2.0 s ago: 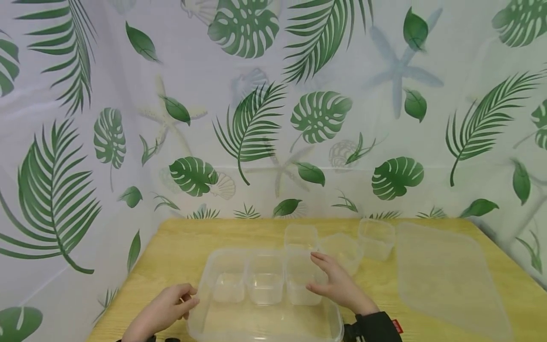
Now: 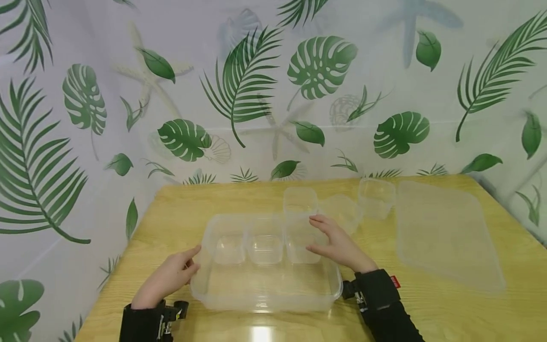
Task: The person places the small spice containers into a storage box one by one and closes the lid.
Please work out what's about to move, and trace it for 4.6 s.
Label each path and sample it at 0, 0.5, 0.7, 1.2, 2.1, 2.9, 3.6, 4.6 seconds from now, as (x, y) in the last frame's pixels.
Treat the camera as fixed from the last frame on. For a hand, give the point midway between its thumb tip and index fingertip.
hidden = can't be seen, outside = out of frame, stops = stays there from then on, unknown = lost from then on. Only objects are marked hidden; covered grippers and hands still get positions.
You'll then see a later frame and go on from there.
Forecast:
small clear plastic container: (344, 212) (344, 212) (344, 212) (339, 213) (345, 216) (351, 213) (342, 201) (283, 250)
right hand: (314, 227) (320, 218) (336, 207) (348, 209) (353, 217) (361, 207) (355, 201) (302, 245)

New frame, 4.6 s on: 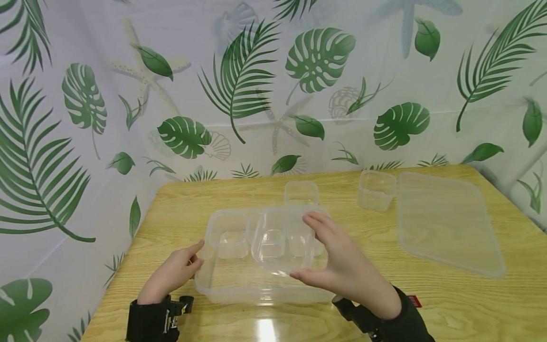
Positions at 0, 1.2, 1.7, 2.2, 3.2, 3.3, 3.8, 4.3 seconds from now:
small clear plastic container: (283, 241) (280, 254) (282, 255) (282, 257) (284, 263) (284, 264) (277, 268) (270, 269)
right hand: (303, 238) (298, 247) (299, 245) (299, 245) (298, 254) (298, 256) (292, 260) (286, 260)

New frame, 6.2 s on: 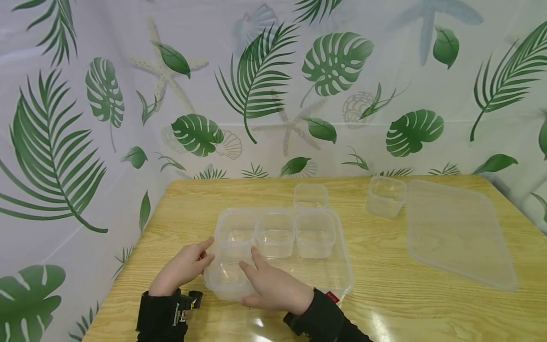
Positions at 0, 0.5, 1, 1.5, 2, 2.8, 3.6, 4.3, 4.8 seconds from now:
right hand: (252, 272) (250, 264) (256, 258) (256, 258) (260, 258) (261, 274) (257, 276) (296, 242) (315, 195)

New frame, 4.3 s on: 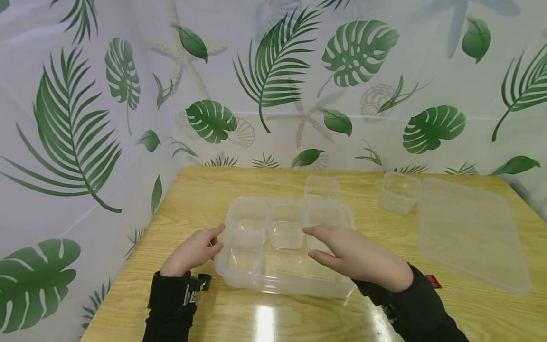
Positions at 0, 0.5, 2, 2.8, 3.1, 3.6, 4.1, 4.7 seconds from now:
small clear plastic container: (322, 191) (322, 191) (322, 191) (325, 191) (333, 186) (325, 180) (316, 219) (309, 233)
right hand: (309, 235) (328, 189) (330, 187) (334, 186) (341, 178) (333, 175) (328, 211) (324, 225)

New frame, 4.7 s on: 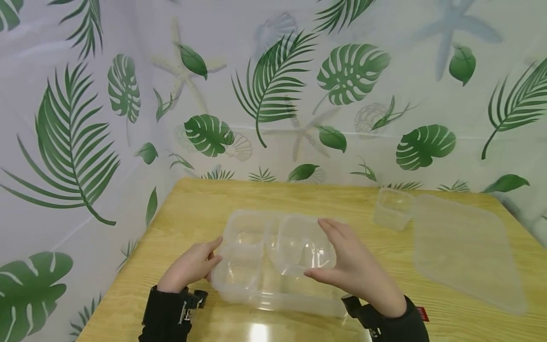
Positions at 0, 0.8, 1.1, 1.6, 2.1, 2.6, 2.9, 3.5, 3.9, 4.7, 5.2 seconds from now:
small clear plastic container: (303, 247) (295, 257) (292, 261) (291, 266) (286, 272) (285, 273) stops
right hand: (318, 239) (309, 247) (307, 250) (306, 258) (300, 264) (298, 266) stops

